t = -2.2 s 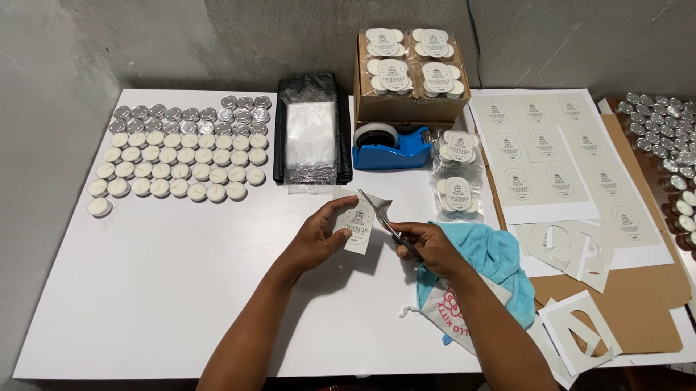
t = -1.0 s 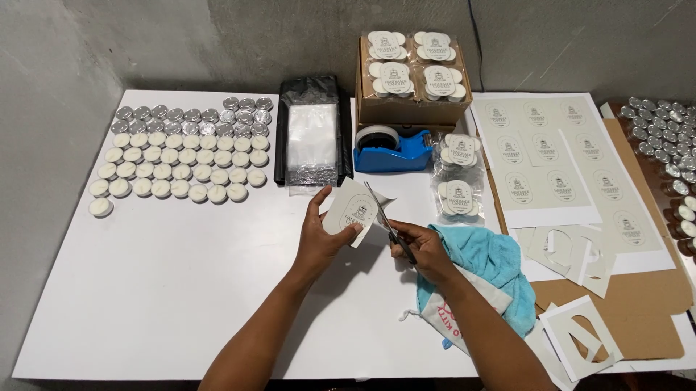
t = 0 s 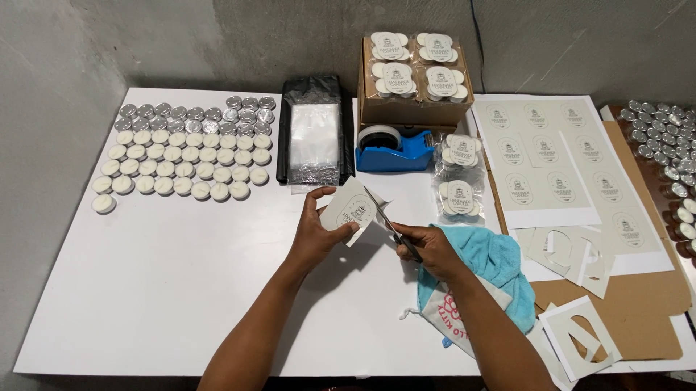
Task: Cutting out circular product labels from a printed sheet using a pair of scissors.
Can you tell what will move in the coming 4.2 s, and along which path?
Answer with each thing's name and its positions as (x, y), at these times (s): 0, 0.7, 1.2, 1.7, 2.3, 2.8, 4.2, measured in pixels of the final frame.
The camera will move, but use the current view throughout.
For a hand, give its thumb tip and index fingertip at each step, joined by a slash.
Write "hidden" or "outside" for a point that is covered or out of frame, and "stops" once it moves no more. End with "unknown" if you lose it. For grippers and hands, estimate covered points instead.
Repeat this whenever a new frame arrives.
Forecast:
pale paper label border: (380, 203) (360, 180) (364, 183) stops
left hand: (357, 228)/(334, 191) (355, 218)/(340, 194) (359, 221)/(344, 197) (358, 223)/(344, 197) (358, 225)/(347, 198) (356, 225)/(346, 198) (356, 219)/(338, 204)

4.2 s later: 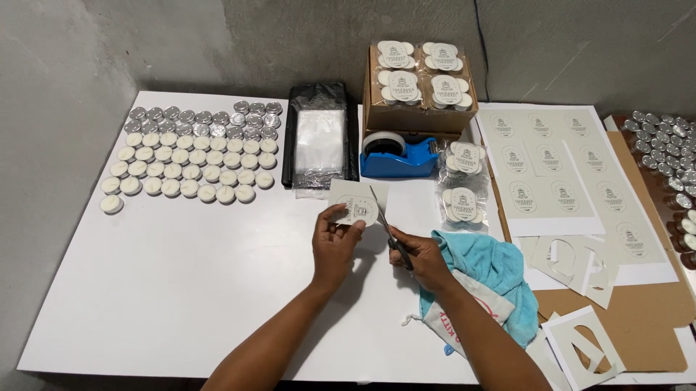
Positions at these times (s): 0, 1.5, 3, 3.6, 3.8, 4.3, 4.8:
pale paper label border: (371, 188) (373, 198) (372, 197) (376, 202) stops

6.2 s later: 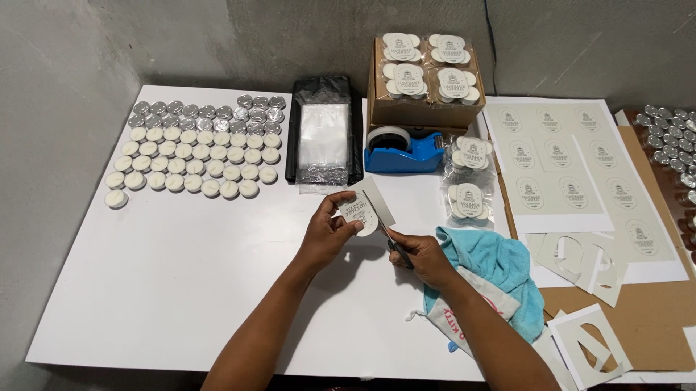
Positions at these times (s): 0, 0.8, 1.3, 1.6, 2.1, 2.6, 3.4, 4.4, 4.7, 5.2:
left hand: (360, 224)/(351, 197) (367, 231)/(360, 203) (366, 232)/(361, 203) (364, 232)/(360, 202) (372, 229)/(362, 208) (371, 232)/(362, 209) (371, 231)/(362, 208) (368, 233)/(362, 207) (365, 234)/(363, 206) (359, 228)/(354, 195)

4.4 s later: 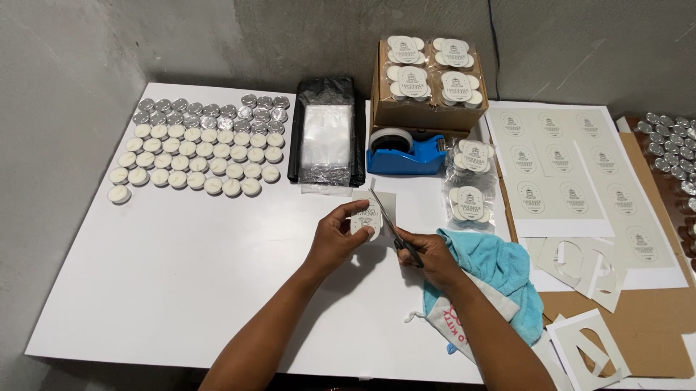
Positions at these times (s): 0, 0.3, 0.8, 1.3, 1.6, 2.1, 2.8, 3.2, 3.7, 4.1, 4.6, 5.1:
left hand: (369, 234)/(364, 208) (367, 234)/(365, 206) (361, 228)/(356, 195) (368, 221)/(358, 198) (369, 222)/(358, 197) (367, 222)/(359, 197) (361, 224)/(356, 197) (363, 225)/(359, 200) (356, 215)/(351, 194) (367, 224)/(357, 205) (369, 225)/(359, 204) (368, 230)/(361, 207)

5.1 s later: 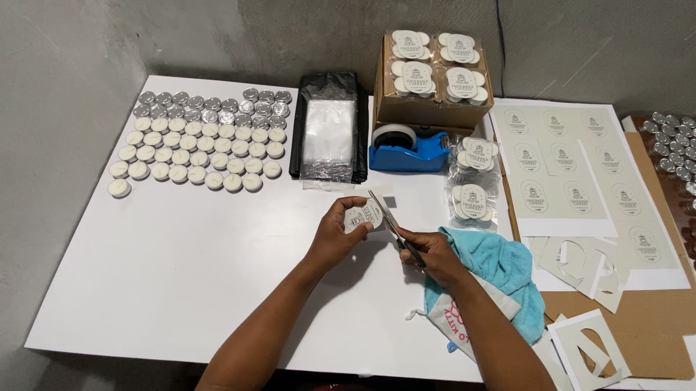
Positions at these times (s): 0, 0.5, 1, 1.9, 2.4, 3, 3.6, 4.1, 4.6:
black-handled scissors: (396, 231) (398, 228) (396, 229) (395, 230) (397, 232) (400, 236) (401, 236) (417, 223) (489, 239)
oval printed product label: (362, 215) (362, 210) (361, 213) (360, 214) (362, 217) (360, 219) (360, 220) (345, 220) (326, 225)
pale paper label border: (383, 201) (381, 198) (379, 198) (378, 200) (376, 203) (372, 203) (371, 203) (370, 222) (370, 222)
left hand: (370, 226)/(362, 203) (367, 219)/(349, 197) (373, 214)/(366, 215) (372, 216)/(364, 217) (374, 220)/(366, 216) (371, 224)/(365, 216) (369, 227)/(365, 217) (351, 227)/(348, 216) (331, 232)/(328, 221)
right hand: (398, 254)/(394, 228) (397, 249)/(396, 224) (395, 253)/(393, 226) (397, 252)/(394, 227) (401, 254)/(397, 228) (401, 258)/(396, 231) (405, 258)/(398, 233) (416, 244)/(414, 217) (508, 260)/(494, 237)

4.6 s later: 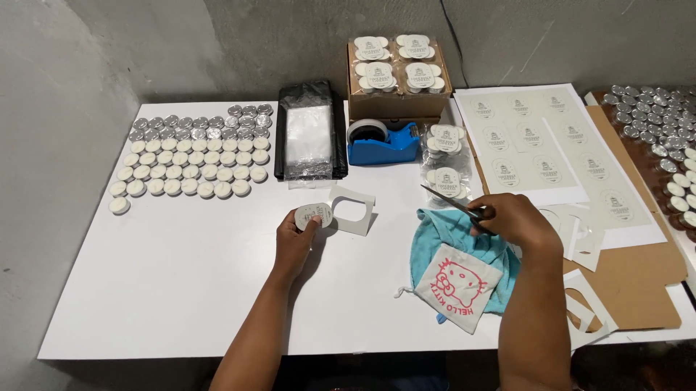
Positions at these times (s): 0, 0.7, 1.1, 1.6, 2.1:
black-handled scissors: (459, 206) (451, 228) (461, 221) stops
pale paper label border: (351, 210) (351, 210) (351, 210) (387, 186) (543, 207)
left hand: (318, 221)/(315, 213) (315, 219)/(313, 214) (316, 222)/(313, 205) (305, 214)/(296, 202) (315, 215)/(301, 204)
right hand: (483, 227)/(469, 208) (471, 245)/(468, 235) (401, 209)/(399, 203) (413, 198)/(412, 191) (546, 216)/(580, 207)

